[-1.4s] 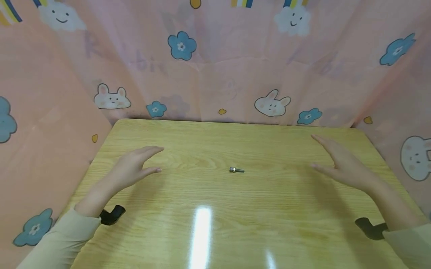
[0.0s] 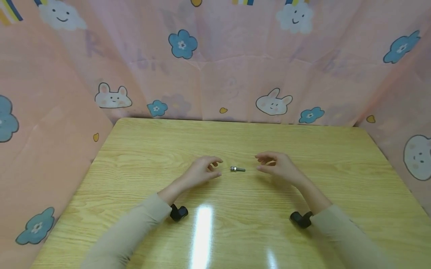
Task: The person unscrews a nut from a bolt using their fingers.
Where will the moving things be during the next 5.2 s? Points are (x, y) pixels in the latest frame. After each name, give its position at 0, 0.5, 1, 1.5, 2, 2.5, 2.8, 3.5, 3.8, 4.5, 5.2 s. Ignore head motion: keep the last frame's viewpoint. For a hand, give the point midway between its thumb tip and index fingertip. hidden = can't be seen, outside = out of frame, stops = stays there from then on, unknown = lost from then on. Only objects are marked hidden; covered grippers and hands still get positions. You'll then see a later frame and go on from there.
silver metal bolt: (238, 170) (238, 170) (237, 170) (235, 170) (235, 167) (235, 161) (240, 161) (234, 163) (232, 164) (237, 163) (231, 162)
left hand: (228, 168) (238, 166) (239, 169) (240, 170) (241, 168) (242, 162) (241, 163) (240, 164) (240, 164) (237, 164) (236, 163)
right hand: (261, 161) (249, 165) (245, 168) (243, 169) (243, 167) (242, 160) (242, 161) (241, 159) (240, 162) (238, 163) (237, 160)

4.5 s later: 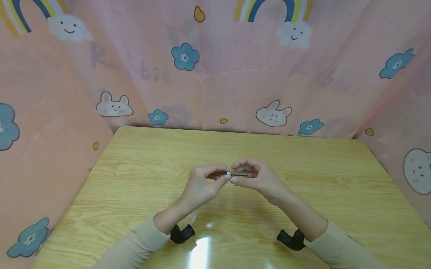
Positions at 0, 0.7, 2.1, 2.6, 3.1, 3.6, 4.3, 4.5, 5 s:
silver metal bolt: (237, 173) (231, 173) hidden (229, 172) (228, 172) (228, 175) stops

